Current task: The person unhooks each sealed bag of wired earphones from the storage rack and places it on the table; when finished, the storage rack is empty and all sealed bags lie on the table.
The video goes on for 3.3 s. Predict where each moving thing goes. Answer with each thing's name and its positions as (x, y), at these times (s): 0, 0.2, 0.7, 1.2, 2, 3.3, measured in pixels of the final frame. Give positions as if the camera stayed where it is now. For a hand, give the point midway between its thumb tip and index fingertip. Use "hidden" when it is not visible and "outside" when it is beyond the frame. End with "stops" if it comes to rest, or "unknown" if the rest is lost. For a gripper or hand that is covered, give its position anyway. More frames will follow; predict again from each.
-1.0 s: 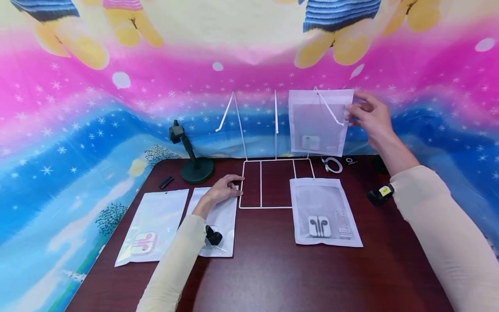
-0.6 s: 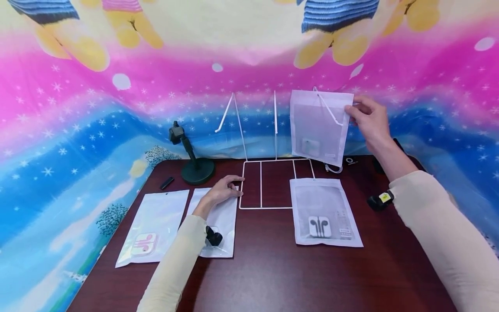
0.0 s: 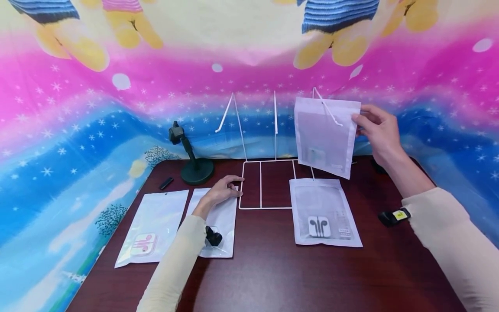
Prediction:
white sealed bag with teal earphones: (325, 137) (328, 141) (338, 154) (352, 161) (389, 182) (399, 210)
right hand: (348, 111) (352, 115) (363, 124) (379, 124) (421, 144) (416, 171)

